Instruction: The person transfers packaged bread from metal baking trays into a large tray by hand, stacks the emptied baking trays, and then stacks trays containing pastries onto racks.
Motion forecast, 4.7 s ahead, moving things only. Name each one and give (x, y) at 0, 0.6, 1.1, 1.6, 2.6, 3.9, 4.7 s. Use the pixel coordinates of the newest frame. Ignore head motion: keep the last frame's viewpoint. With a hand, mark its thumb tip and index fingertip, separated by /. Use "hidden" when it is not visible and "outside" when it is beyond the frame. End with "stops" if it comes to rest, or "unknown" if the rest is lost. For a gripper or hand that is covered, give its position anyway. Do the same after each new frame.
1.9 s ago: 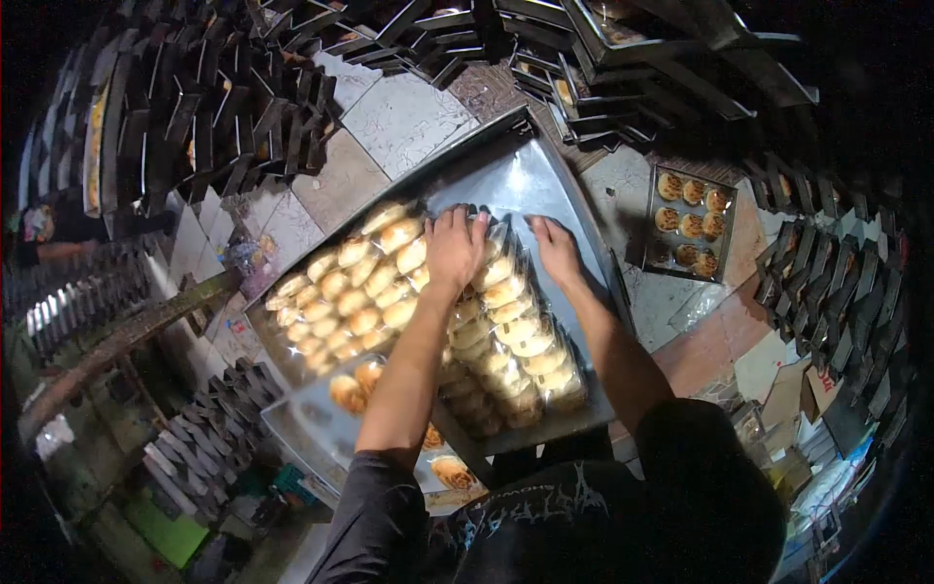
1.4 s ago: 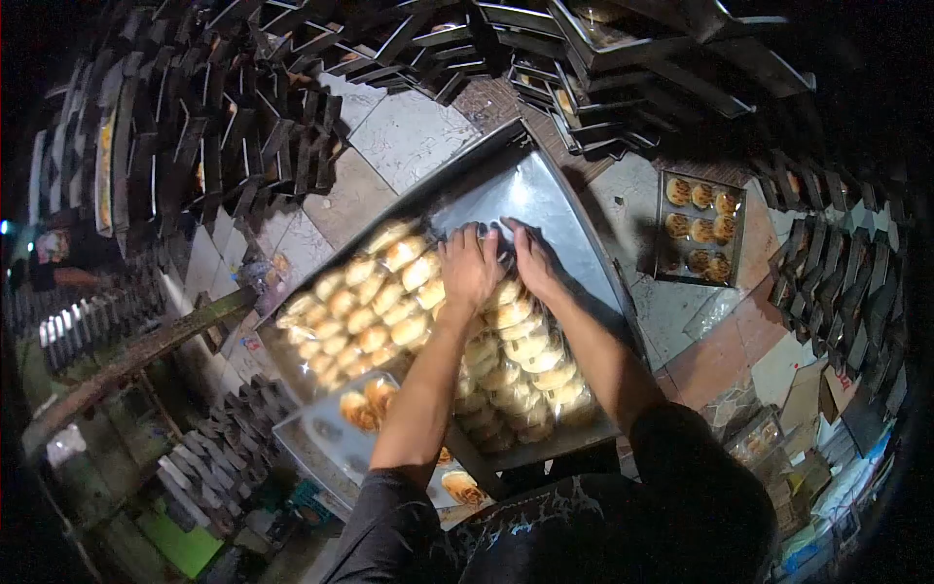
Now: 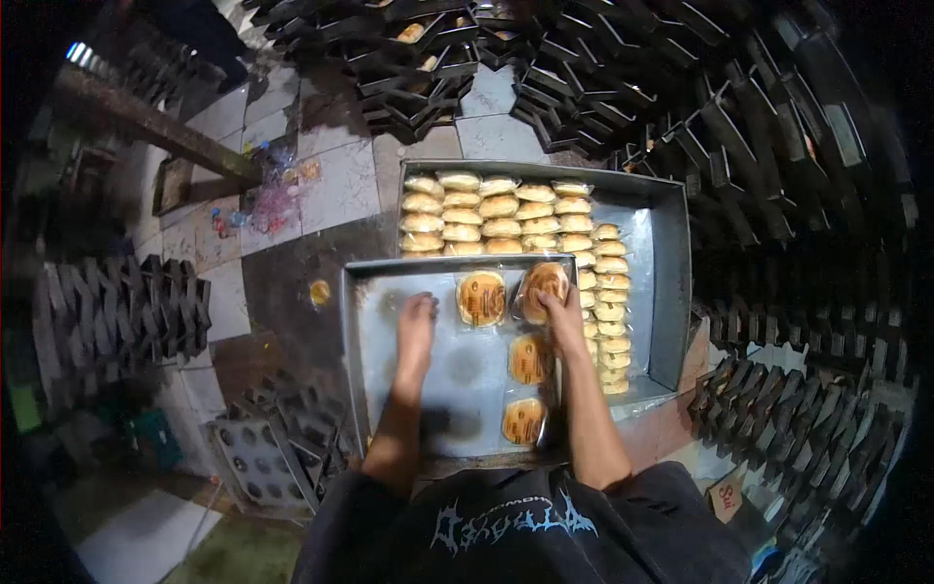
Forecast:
pair of wrapped buns: (543, 292) (516, 310) (623, 204) (603, 208) stops
wrapped round bun: (530, 359) (530, 359) (530, 359) (530, 359) (530, 359) (666, 241) (615, 194)
left hand: (429, 292)/(436, 290) (509, 302)/(498, 294) (626, 190)/(615, 200) (634, 228)/(624, 208) (643, 275)/(637, 254) (633, 194)/(630, 184) (632, 195)/(629, 176)
right hand: (534, 290)/(552, 277) (560, 289)/(551, 276) (640, 186)/(628, 190) (623, 199)/(615, 203) (635, 192)/(624, 193) (681, 240)/(676, 232) (629, 191)/(618, 195)

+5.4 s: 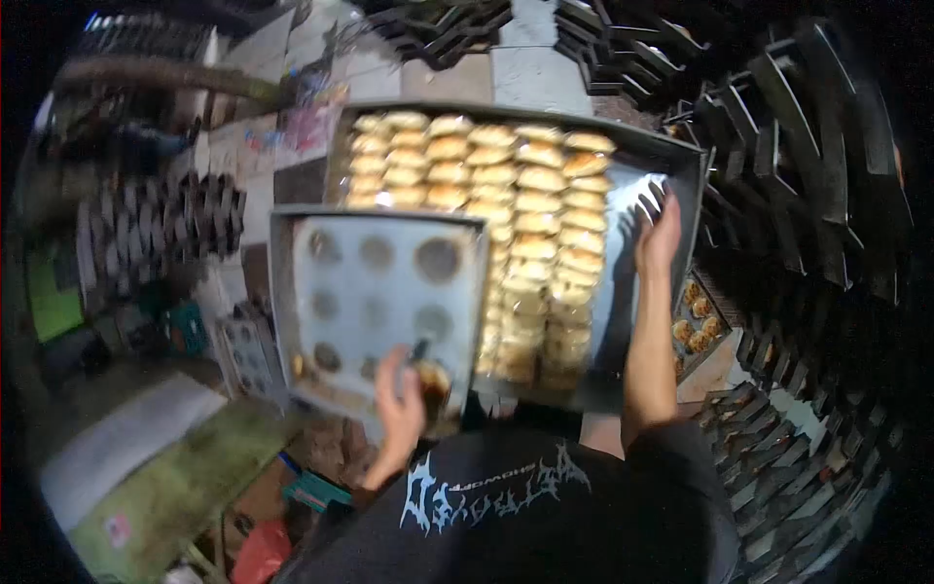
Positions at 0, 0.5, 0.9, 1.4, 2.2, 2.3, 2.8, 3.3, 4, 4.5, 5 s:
metal baking tray with faint round marks: (376, 310) (376, 310) (376, 310) (378, 309) (351, 322) (297, 346) (250, 375) (242, 371) stops
wrapped round bun: (430, 384) (412, 389) (581, 387) (591, 386) hidden hidden hidden hidden hidden hidden hidden
left hand: (417, 368)/(408, 347) (401, 371)/(412, 362) (446, 441)/(478, 413) (444, 405)/(459, 398) (291, 349)/(295, 343) (272, 386)/(278, 382) (272, 409)/(278, 412) (265, 403)/(276, 403) (351, 306)/(351, 304) (350, 320)/(347, 316) (333, 331)/(331, 323)
right hand: (668, 194)/(652, 185) (407, 385)/(449, 372) (561, 390)/(597, 354) (584, 369)/(589, 375) (403, 376)/(429, 354) (307, 377)/(330, 354) (274, 393)/(287, 380) (369, 418)/(383, 418) (389, 408)/(401, 403) (383, 408)/(396, 406) (387, 411)/(400, 411)

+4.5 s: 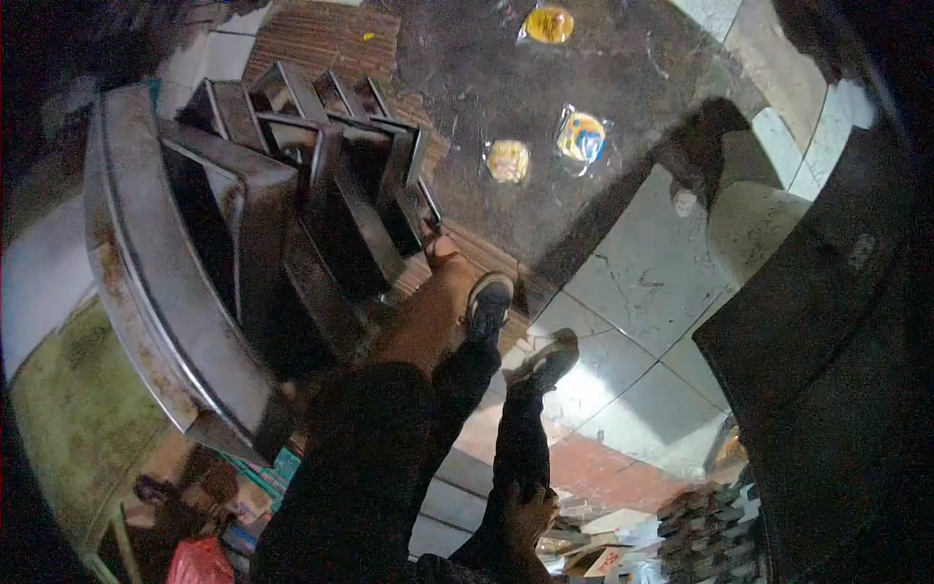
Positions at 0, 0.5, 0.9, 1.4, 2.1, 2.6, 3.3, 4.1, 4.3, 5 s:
metal baking tray with dark round marks: (742, 438) (742, 438) (742, 438) (742, 438) (742, 438) (742, 438) (723, 580) hidden (842, 518) hidden
left hand: (461, 236)/(455, 224) (443, 264)/(440, 241) (406, 241)/(389, 222) (318, 296)/(311, 269) (659, 502)/(650, 487) (699, 486)/(692, 478) outside unknown
right hand: (515, 484)/(541, 485) (516, 487)/(534, 487) (539, 536)/(533, 533) (545, 582)/(537, 571) (645, 543)/(638, 540) (719, 452)/(710, 445) (736, 583)/(737, 570) outside outside unknown

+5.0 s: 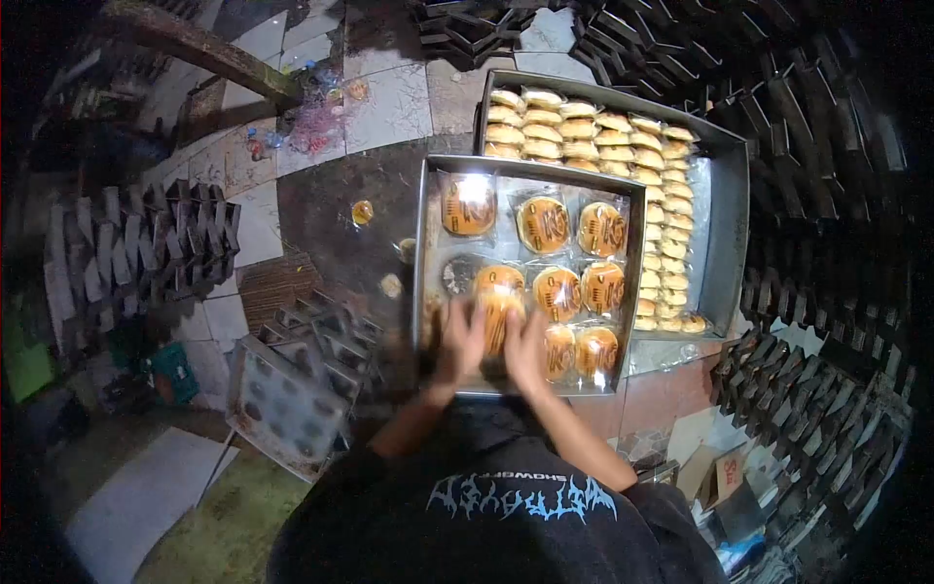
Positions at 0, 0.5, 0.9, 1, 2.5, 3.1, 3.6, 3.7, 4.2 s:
stack of five wrapped buns: (496, 310) (479, 205) (563, 211) (549, 210) (744, 277) (704, 271) (698, 274) (696, 274) (701, 287)
left hand: (479, 305)/(473, 303) (465, 166)/(451, 176) (558, 184)/(520, 186) (527, 188)/(499, 195) (739, 255)/(740, 266) (730, 250)/(725, 253) (717, 239)/(703, 243) (722, 240)/(708, 243) (727, 243)/(710, 245)
right hand: (508, 311)/(524, 308) (491, 172)/(509, 184) (586, 177)/(595, 191) (584, 184)/(581, 185) (761, 266)/(744, 263) (705, 250)/(691, 247) (728, 253)/(712, 263) (722, 252)/(705, 267) (719, 270)/(706, 271)

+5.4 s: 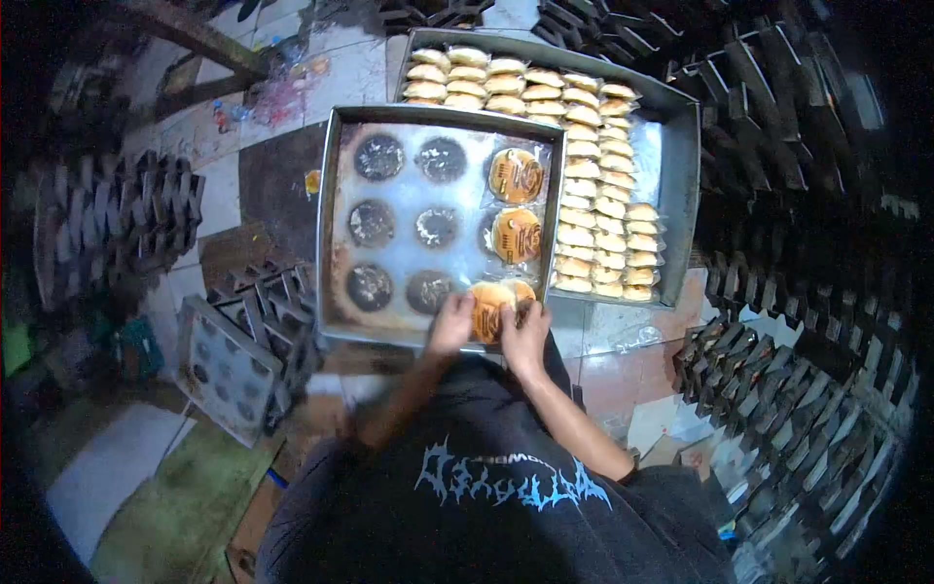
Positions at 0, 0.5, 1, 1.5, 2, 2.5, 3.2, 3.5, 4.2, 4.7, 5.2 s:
metal baking tray with dark round marks: (438, 228) (438, 228) (438, 228) (438, 228) (438, 228) (438, 228) (438, 228) (438, 228) (270, 400) (204, 383) (170, 357)
stack of four wrapped buns: (492, 310) (473, 288) (505, 209) (516, 140) (697, 155) (665, 156) (647, 167) (661, 163) hidden hidden hidden
left hand: (463, 289)/(467, 294) (446, 256)/(466, 256) (473, 180)/(489, 175) (490, 123)/(507, 131) (684, 136)/(671, 151) (664, 130)/(656, 145) (648, 256)/(631, 223) (311, 269)/(288, 272) (293, 459)/(303, 456) (226, 427)/(233, 427) (173, 311)/(174, 316)
right hand: (503, 302)/(520, 301) (503, 276)/(524, 270) (544, 194)/(543, 198) (551, 128)/(554, 141) (705, 155)/(686, 152) (650, 140)/(640, 135) (644, 117)/(644, 134) (609, 231)/(606, 230) (273, 374)/(263, 346) (382, 237)/(387, 239) (316, 87)/(323, 95)

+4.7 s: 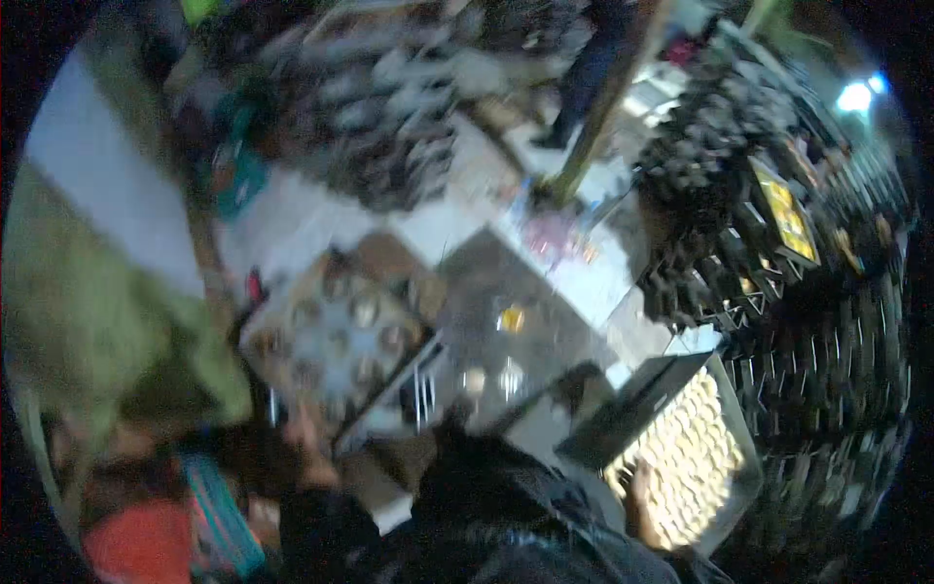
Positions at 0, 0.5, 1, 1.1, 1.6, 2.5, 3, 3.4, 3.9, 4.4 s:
metal baking tray with dark round marks: (339, 347) (351, 291) hidden hidden hidden hidden hidden hidden hidden hidden
metal tray of red-topped pastries: hidden (802, 161) (802, 161) (802, 161) (802, 161) (795, 139) (796, 184) (798, 157) hidden hidden
metal tray of blue-labelled pastries: hidden hidden (768, 58) (768, 58) (768, 58) (767, 55) (766, 62) (787, 73) (800, 196) (806, 201)
left hand: (300, 395)/(301, 401) (400, 274)/(392, 275) (666, 102)/(662, 111) (684, 90)/(683, 99) (703, 36)/(702, 38) (746, 31)/(743, 29) (735, 26)/(741, 26) (763, 30)/(765, 32) (795, 151)/(795, 154) (662, 110)/(660, 112)
right hand: (639, 453)/(629, 454) (669, 329)/(661, 333) (781, 257)/(774, 258) (790, 254)/(780, 258) (777, 159)/(771, 159) (788, 148)/(789, 152) (784, 193)/(787, 195) (806, 163)/(810, 172) (808, 170)/(808, 179) (705, 165)/(702, 169)

